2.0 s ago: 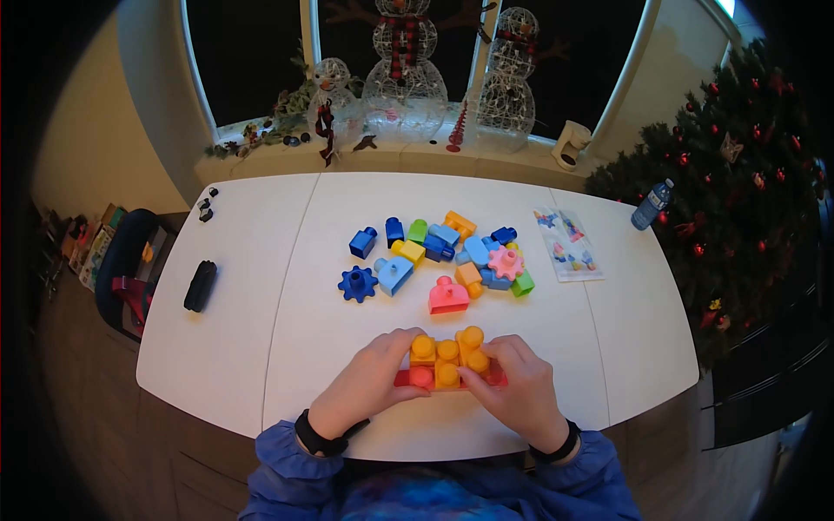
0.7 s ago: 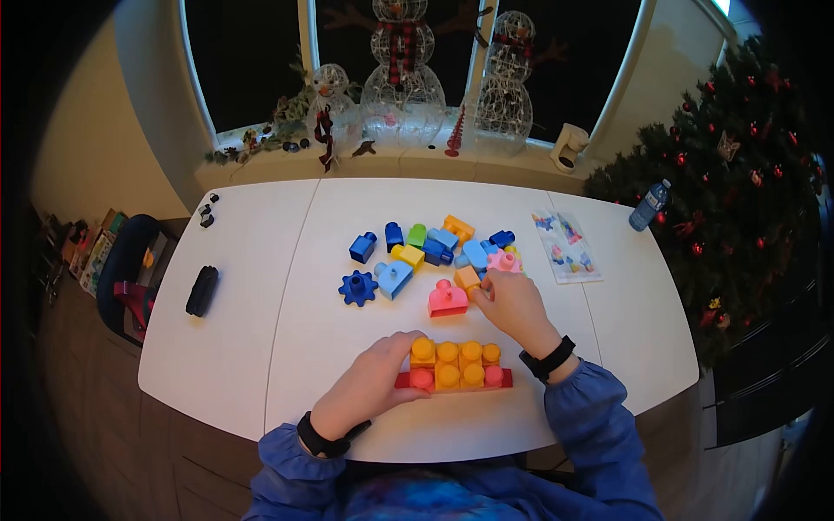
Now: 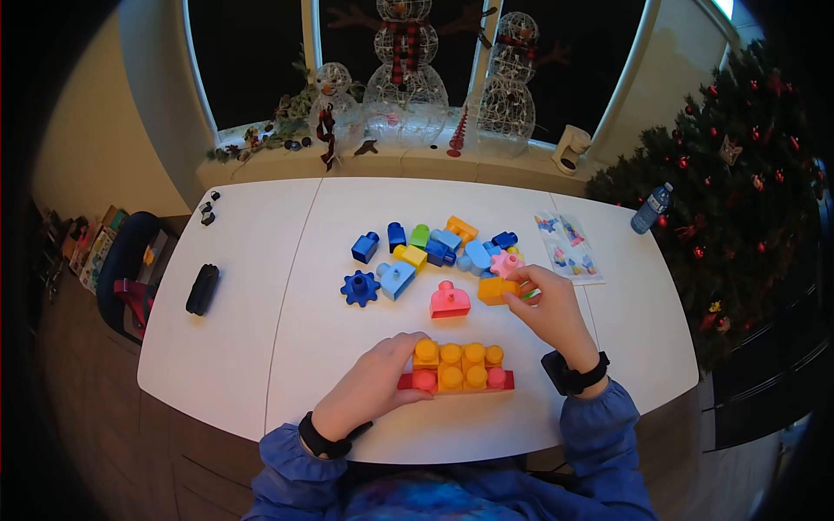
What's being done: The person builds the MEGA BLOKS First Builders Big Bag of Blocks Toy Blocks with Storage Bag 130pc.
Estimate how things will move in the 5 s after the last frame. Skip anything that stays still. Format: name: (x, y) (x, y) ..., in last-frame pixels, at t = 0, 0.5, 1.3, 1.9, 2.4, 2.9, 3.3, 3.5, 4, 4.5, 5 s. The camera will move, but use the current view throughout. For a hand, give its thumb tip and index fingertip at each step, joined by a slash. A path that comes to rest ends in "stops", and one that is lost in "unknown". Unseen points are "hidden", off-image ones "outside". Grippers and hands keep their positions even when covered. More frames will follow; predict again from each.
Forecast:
small orange single-stud block: (496, 290) (502, 349) stops
orange two-stud block: (461, 229) (461, 229) (461, 229) (461, 229) (448, 225) (453, 230) (465, 243) (463, 290) (469, 345) (463, 353) (461, 346)
left hand: (427, 396)/(426, 340) (429, 396)/(424, 341) (428, 396)/(422, 340) (427, 395)/(422, 340) (427, 396)/(423, 342) (428, 395)/(425, 342) (420, 385)/(419, 324) (420, 351)/(424, 298) (445, 357)/(455, 330) (445, 366)/(449, 343) (410, 304)/(393, 272)
right hand: (507, 294)/(512, 281) (499, 359)/(497, 337) (495, 361)/(495, 335) (481, 256)/(484, 242) (459, 246)/(455, 223) (458, 245)/(451, 216) (468, 262)/(464, 221) (470, 308)/(460, 255) (471, 361)/(461, 325) (468, 359)/(464, 340) (489, 362)/(488, 335)

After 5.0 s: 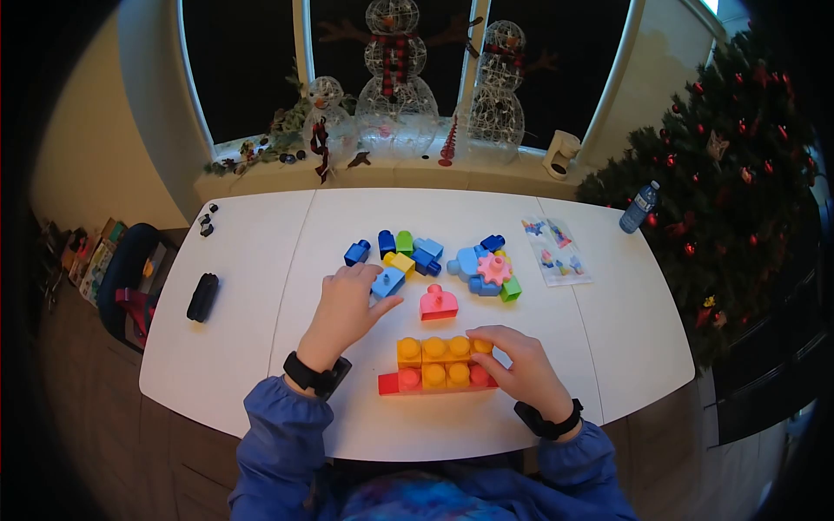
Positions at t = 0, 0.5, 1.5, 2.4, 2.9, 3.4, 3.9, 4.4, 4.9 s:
light blue block with peg: (387, 281) (388, 281) (432, 364) stops
pink block with peg: (438, 302) (438, 302) (438, 302) (436, 303) (439, 302) (473, 279) (467, 361) stops
left hand: (399, 306)/(382, 275) (390, 291)/(375, 268) (411, 386)/(430, 357) (412, 381)/(425, 359) stops
right hand: (475, 358)/(472, 333) (471, 350)/(469, 325) (471, 350)/(468, 324) (443, 317)/(429, 284) (436, 324)/(431, 287) (470, 301)/(476, 251) (465, 386)/(472, 344) (466, 391)/(468, 353) (483, 379)/(481, 354)

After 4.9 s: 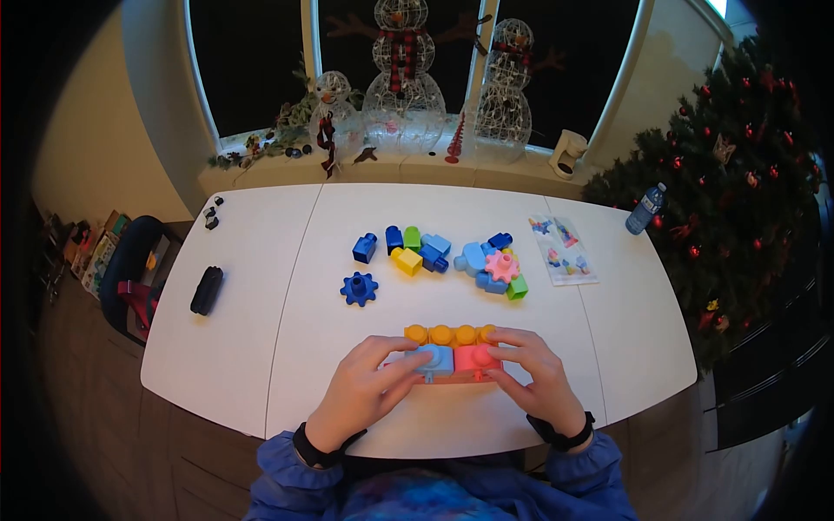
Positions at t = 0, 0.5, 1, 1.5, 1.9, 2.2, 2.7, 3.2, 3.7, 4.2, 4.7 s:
yellow single-stud block: (407, 260) (407, 260) (407, 260) (413, 260) (393, 288) (407, 321) (417, 331) stops
dark blue single-stud block: (434, 259) (434, 259) (434, 259) (434, 259) (434, 259) (434, 259) (434, 259) (434, 259) (432, 259) (438, 267) (444, 326)
left hand: (412, 378)/(428, 355) (415, 369)/(415, 344) (411, 267)/(391, 249) (416, 274)/(404, 240) (403, 318)/(396, 263) (409, 342)/(412, 299) (407, 339)/(429, 318) (428, 377)/(410, 306) (426, 375)/(411, 313) stops
right hand: (490, 376)/(489, 352) (484, 369)/(488, 345) (482, 369)/(484, 350) (482, 368)/(483, 351) (482, 370)/(483, 351) (482, 370)/(483, 352) (482, 371)/(484, 352) (494, 342)/(490, 325) (443, 275)/(450, 259) (442, 267)/(443, 251) (450, 331)/(446, 310)

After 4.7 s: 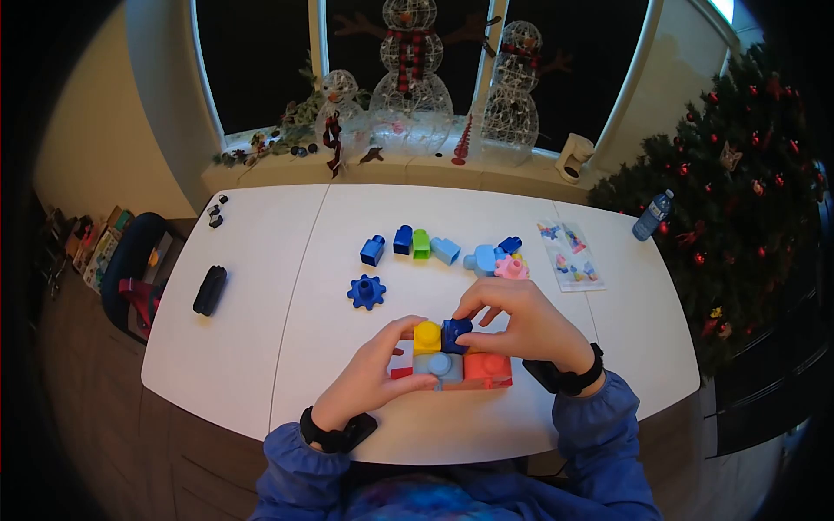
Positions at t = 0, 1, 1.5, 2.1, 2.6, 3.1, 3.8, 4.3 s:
dark blue single-stud block: (373, 250) (373, 249) (432, 263) (499, 318) (481, 337) stops
yellow single-stud block: (519, 257) (519, 257) (519, 257) (519, 257) (519, 257) (519, 257) (529, 274) (539, 258)
left hand: (437, 383)/(422, 319) (376, 253)/(362, 239) (418, 283)/(418, 249) (444, 385)/(437, 297) (442, 386)/(433, 317) stops
right hand: (462, 340)/(459, 318) (489, 369)/(488, 332) (503, 324)/(508, 280) (504, 331)/(509, 293) (490, 347)/(485, 326) (541, 267)/(534, 254) (523, 265)/(528, 265) (534, 263)/(542, 241)

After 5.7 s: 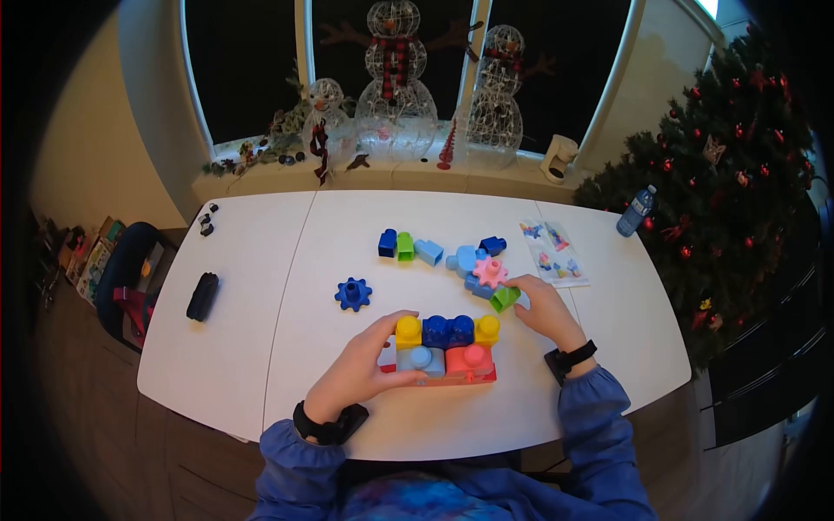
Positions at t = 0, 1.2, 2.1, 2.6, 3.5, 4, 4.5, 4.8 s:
green single-stud block: (504, 298) (408, 309) (409, 322) stops
dark blue single-stud block: (387, 244) (387, 244) (387, 244) (387, 244) (401, 248) (445, 293) (437, 320) (438, 316)
left hand: (424, 376)/(414, 313) (402, 328)/(397, 294) (399, 336)/(400, 305) (378, 251)/(372, 234) (400, 261)/(398, 224) (426, 326)/(415, 265) (414, 345)/(405, 304) (411, 345)/(405, 305)
right hand: (518, 305)/(508, 287) (446, 329)/(438, 300) (475, 337)/(467, 318) (475, 336)/(468, 316) (475, 333)/(469, 306) (454, 310)/(459, 271) (448, 334)/(445, 306) (495, 262)/(493, 240)

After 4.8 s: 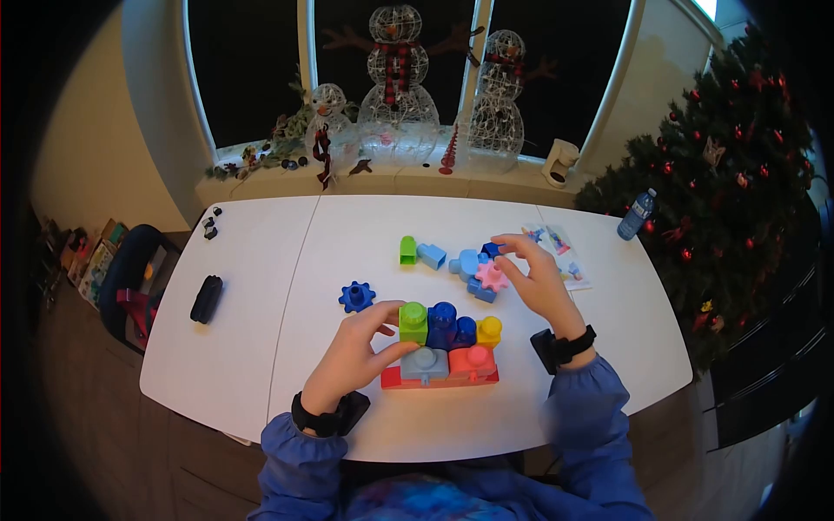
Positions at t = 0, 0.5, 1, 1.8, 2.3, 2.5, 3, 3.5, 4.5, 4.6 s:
dark blue single-stud block: (491, 249) (496, 251) (498, 284) (467, 316) stops
green single-stud block: (408, 250) (408, 250) (408, 250) (408, 250) (408, 250) (401, 256) (449, 256) (509, 292) (486, 318) (486, 318)
left hand: (415, 347)/(409, 307) (415, 347)/(409, 308) (414, 347)/(409, 306) (401, 311)/(409, 285) (414, 258)/(410, 243) (399, 260)/(399, 240) (434, 274)/(438, 218) (423, 340)/(426, 285) (420, 342)/(410, 305) (419, 342)/(410, 305)
right hand: (498, 265)/(495, 243) (504, 261)/(495, 244) (503, 294)/(502, 256) (488, 335)/(487, 307) (491, 332)/(492, 322) (491, 332)/(493, 322) (478, 293)/(491, 245) (516, 303)/(522, 263) (508, 308)/(501, 284) (519, 281)/(515, 263)

